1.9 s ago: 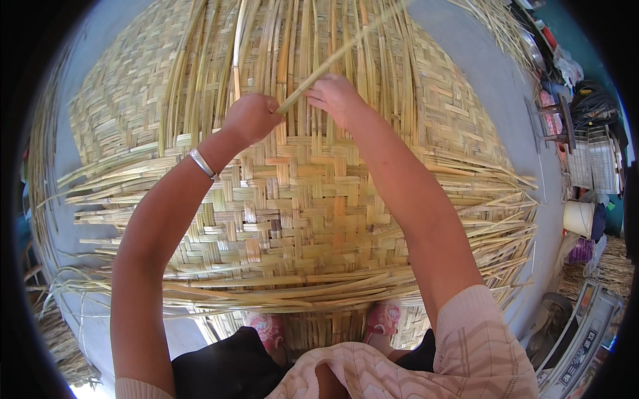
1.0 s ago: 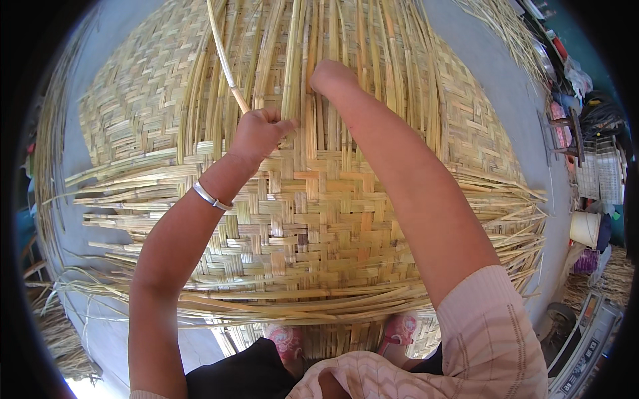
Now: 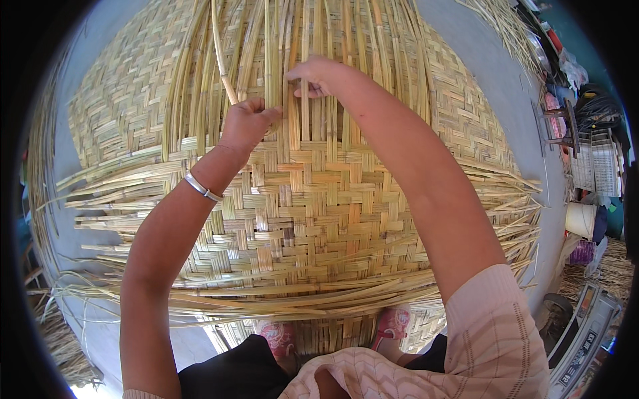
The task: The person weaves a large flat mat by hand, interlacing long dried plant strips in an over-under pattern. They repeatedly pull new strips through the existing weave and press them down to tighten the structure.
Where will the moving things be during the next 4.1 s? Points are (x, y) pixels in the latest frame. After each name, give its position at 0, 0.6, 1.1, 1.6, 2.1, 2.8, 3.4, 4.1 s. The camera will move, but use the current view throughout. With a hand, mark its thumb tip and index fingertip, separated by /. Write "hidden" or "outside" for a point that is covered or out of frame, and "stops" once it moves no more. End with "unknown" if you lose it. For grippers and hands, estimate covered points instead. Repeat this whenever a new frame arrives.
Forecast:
pale green reed strip: (273, 75) (273, 79) (282, 83) (326, 102) (327, 130) (337, 133) (352, 110) (327, 90)
left hand: (282, 107)/(275, 117) (282, 109)/(277, 117) (294, 119)/(293, 116) (290, 124)/(290, 123) (275, 139)/(276, 116) (293, 135)/(299, 127) (338, 128)/(323, 130) (330, 118)/(320, 129)
right hand: (286, 77)/(294, 78) (292, 80)/(304, 71) (297, 71)/(299, 69) (340, 92)/(337, 83) (349, 125)/(348, 122) (377, 131)/(373, 123) (373, 95)/(367, 100) (334, 79)/(348, 78)

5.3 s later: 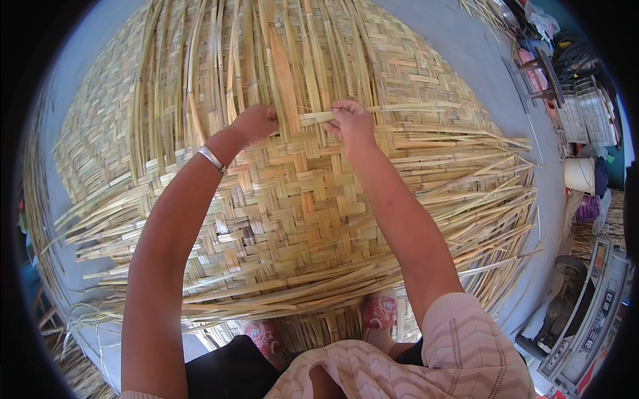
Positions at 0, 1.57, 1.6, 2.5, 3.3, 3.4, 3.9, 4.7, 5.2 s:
pale green reed strip: (313, 119) (353, 115) (355, 115) (302, 71) (321, 67) (322, 68) (327, 73) (318, 80) (354, 83)
left hand: (276, 126)/(275, 124) (325, 120)/(324, 107) (328, 122)/(327, 110) (312, 103)/(305, 103) (331, 94)/(325, 97) (331, 97)/(325, 98) (330, 105)/(326, 103) (315, 94)/(317, 98) (348, 106)/(344, 111)
right hand: (334, 108)/(331, 105) (385, 112)/(385, 103) (387, 114)/(387, 106) (328, 80)/(324, 79) (333, 62)/(337, 64) (329, 65)/(332, 67) (338, 64)/(343, 67) (331, 67)/(342, 59) (357, 70)/(347, 63)

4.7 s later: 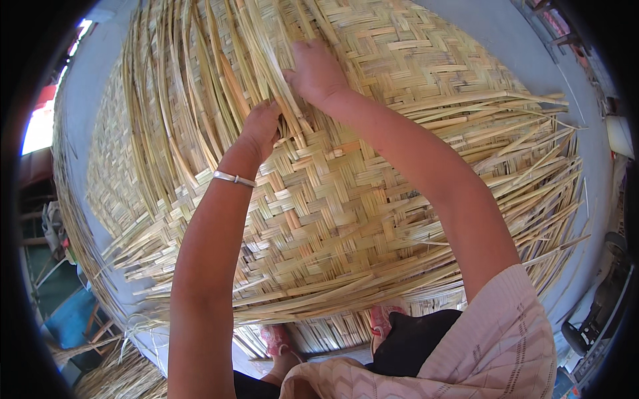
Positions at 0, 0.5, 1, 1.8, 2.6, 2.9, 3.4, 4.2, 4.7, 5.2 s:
pale green reed strip: (283, 85) (311, 80) (315, 89) (326, 119) (354, 103) (332, 82) (317, 80) (310, 78) (308, 80) (305, 78)
left hand: (283, 101)/(289, 102) (309, 109)/(314, 112) (305, 115)/(307, 111) (293, 155)/(283, 133) (337, 115)/(326, 113) (331, 105)/(321, 111) (324, 102)/(318, 113) (320, 99)/(316, 112) stops
right hand: (288, 68)/(299, 53) (306, 66)/(297, 60) (320, 66)/(314, 70) (354, 105)/(354, 106) (377, 84)/(366, 86) (339, 80)/(348, 73) (349, 76)/(346, 71) (329, 72)/(343, 73) (344, 82)/(342, 80) (340, 83)/(343, 76)

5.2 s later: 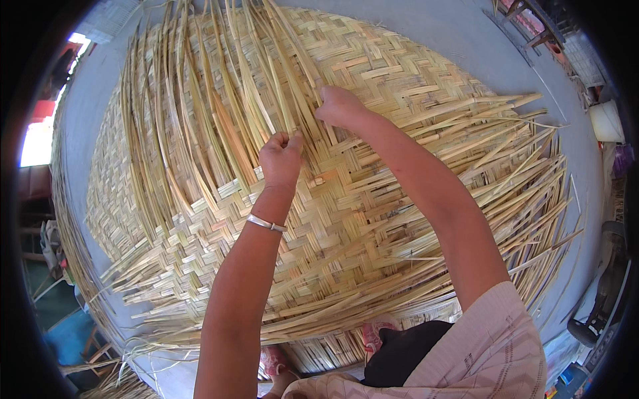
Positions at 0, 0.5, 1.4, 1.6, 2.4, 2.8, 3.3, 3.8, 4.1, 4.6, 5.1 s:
pale green reed strip: (287, 113) (284, 114) (340, 123) (344, 132) (343, 135) (345, 136) (232, 183) stops
bundle of loose reed strips: (315, 319) (315, 319) (315, 319) (315, 319) (315, 319) (315, 319) (315, 319) (315, 319) (334, 321) (329, 298) (280, 221)
left hand: (300, 133)/(297, 145) (298, 132)/(296, 139) (306, 144)/(306, 143) (291, 148)/(287, 134) (307, 171)/(297, 151) (308, 175)/(301, 154) (307, 186)/(298, 164) (297, 344)/(288, 309) (293, 334)/(291, 311) (252, 296)/(251, 286) (208, 261)/(196, 241)
right hand: (320, 114)/(322, 108) (301, 109)/(308, 105) (352, 107)/(346, 103) (364, 120)/(357, 117) (365, 122)/(359, 120) (366, 123)/(361, 121) (362, 203)/(358, 184) (393, 307)/(373, 281) (411, 312)/(383, 291) (407, 266)/(384, 254) (403, 184)/(399, 181)

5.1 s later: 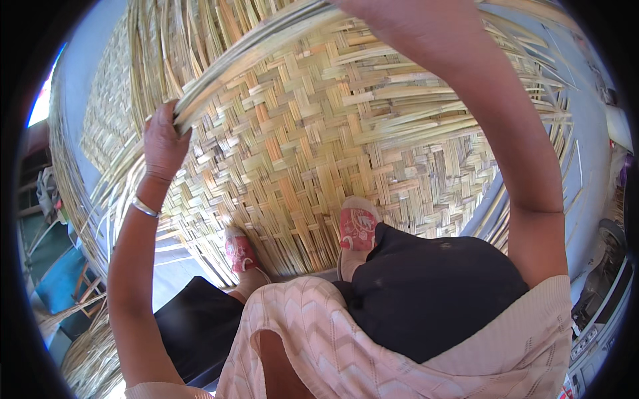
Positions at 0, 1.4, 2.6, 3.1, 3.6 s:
bundle of loose reed strips: (255, 45) (267, 100) (241, 87) stops
left hand: (187, 125)/(179, 102) (200, 136)/(195, 124) (191, 97)/(198, 85) (182, 104)/(186, 98) (197, 98)/(191, 102)
right hand: (368, 4)/(365, 4) (380, 92)/(364, 64) (290, 94)/(306, 105) (287, 29)/(280, 36) (280, 33)/(275, 42)

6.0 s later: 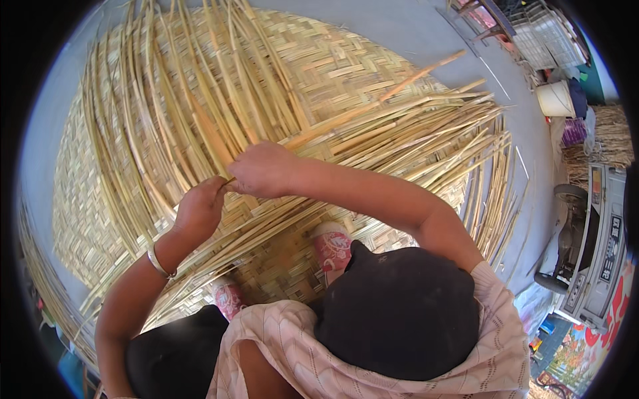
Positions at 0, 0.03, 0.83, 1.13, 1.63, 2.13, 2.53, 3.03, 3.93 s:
orange-tan reed strip: (230, 183) (229, 184) (230, 173) (229, 183) (223, 174) (225, 165) (214, 169) (241, 165) (252, 163)
left hand: (221, 190)/(222, 189) (222, 191)/(222, 189) (227, 176)/(230, 184) (223, 186)/(222, 187) (220, 181)/(221, 180) (223, 170)/(225, 181) (209, 158)/(213, 151) (238, 170)/(235, 177) (218, 191)/(203, 196)
right hand: (236, 185)/(243, 177) (234, 187)/(242, 180) (243, 173)/(247, 172) (243, 185)/(245, 183) (241, 176)/(240, 175) (242, 165)/(244, 162) (233, 190)/(237, 188) (246, 170)/(253, 158) (290, 142)/(311, 137)

